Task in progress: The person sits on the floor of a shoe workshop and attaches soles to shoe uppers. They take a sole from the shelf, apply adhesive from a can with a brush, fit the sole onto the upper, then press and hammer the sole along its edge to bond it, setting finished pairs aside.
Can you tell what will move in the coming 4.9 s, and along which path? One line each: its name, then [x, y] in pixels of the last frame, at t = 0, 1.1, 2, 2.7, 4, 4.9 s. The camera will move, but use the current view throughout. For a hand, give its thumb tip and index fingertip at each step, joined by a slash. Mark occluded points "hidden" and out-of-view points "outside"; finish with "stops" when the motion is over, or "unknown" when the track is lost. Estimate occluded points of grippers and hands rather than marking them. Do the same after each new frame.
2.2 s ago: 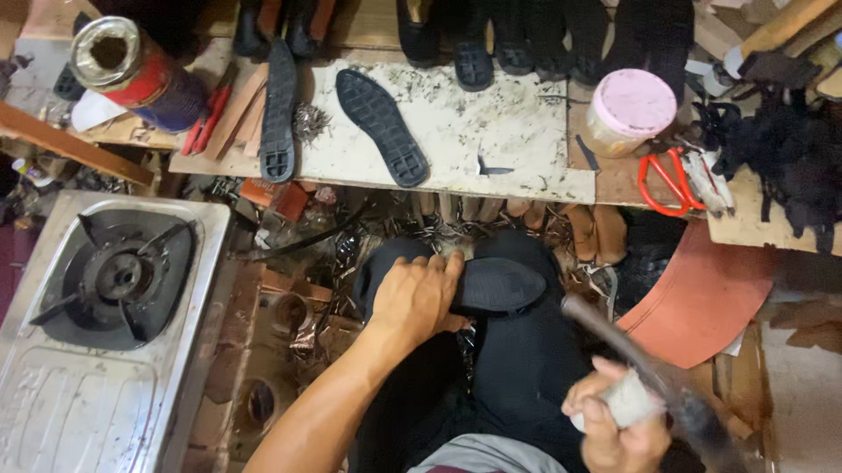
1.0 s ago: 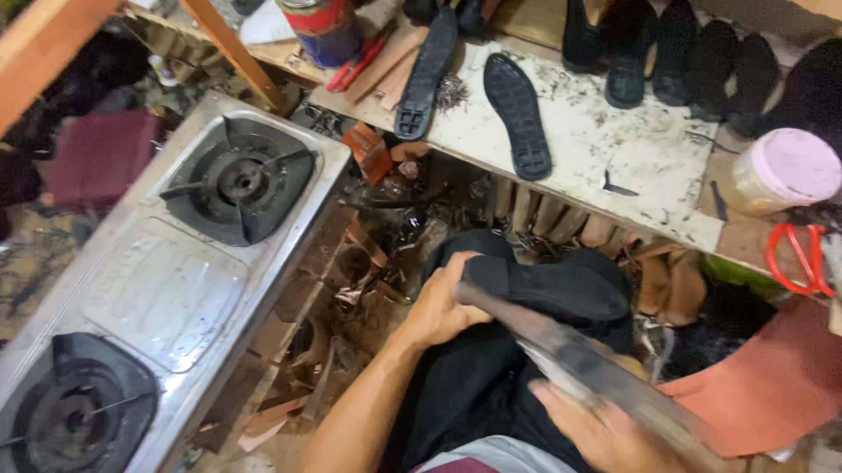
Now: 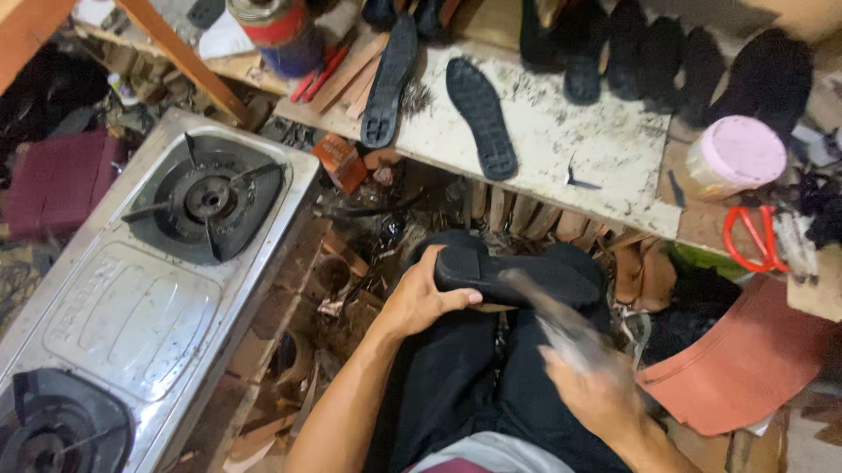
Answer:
hammer with white-wrapped handle: [572, 339] [549, 338] [662, 347] [628, 339] outside [698, 275]
black soled shoe on wooden last: [513, 277] [499, 362] [522, 340] [524, 343] [527, 310] [529, 316]
left hand: [476, 298]/[453, 249] [495, 328]/[467, 305] [456, 390]/[475, 348] [475, 376]/[482, 331] [513, 347]/[517, 271] [531, 354]/[512, 270]
right hand: [559, 351]/[558, 347] [529, 366]/[540, 353] [624, 368]/[636, 346] [597, 360]/[608, 350] outside/[803, 451] [678, 298]/[701, 270]

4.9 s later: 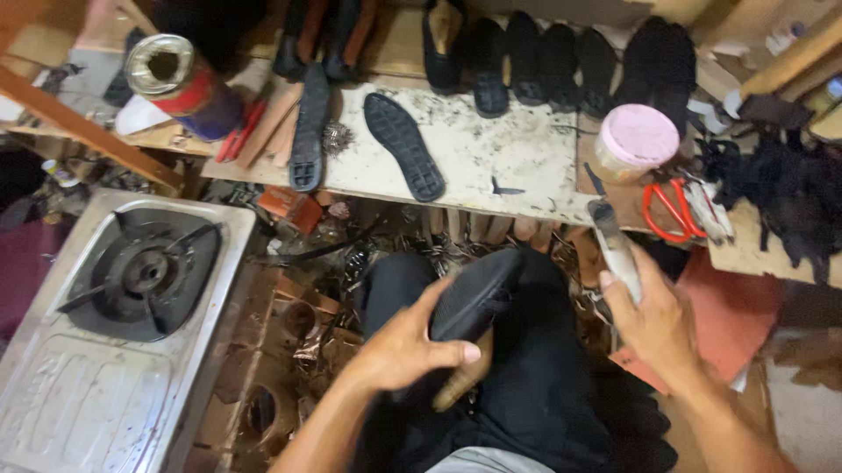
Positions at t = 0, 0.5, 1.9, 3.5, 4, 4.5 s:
hammer with white-wrapped handle: [616, 252] [566, 196] [579, 208] stops
black soled shoe on wooden last: [471, 322] [464, 386] [456, 423] [404, 45] [398, 43] [398, 43]
black shoe upper with reddish shank strip: [349, 39] [349, 39] [349, 39] [349, 39] [355, 23] [331, 61]
left hand: [474, 359]/[451, 280] [446, 415]/[467, 354] [430, 434]/[461, 404] outside/[405, 1] [378, 48]/outside [340, 103]/[314, 84]
right hand: [608, 276]/[625, 246] [573, 223]/[585, 187] [507, 375]/[501, 345] unknown

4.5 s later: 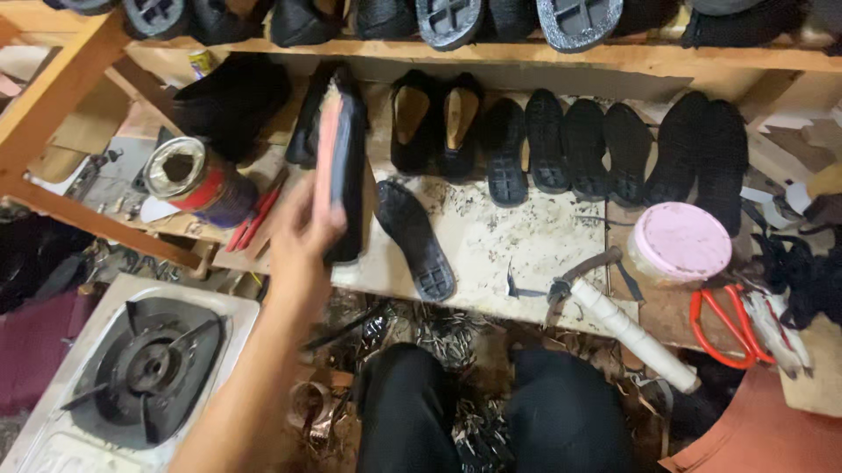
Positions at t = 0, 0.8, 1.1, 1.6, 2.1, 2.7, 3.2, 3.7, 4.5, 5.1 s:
black shoe upper with reddish shank strip: [339, 155] outside outside outside [507, 459] [508, 468] outside outside outside outside
black rubber sole: [347, 244] [347, 244] [347, 244] [347, 244] [286, 218] [425, 184] [587, 453] outside outside outside
left hand: [340, 211]/[319, 182] outside/[478, 472] outside [422, 435]/[460, 425] [435, 428]/[462, 433] [433, 428]/[459, 435] [416, 450]/[440, 452] outside/[441, 442] outside/[471, 470] outside

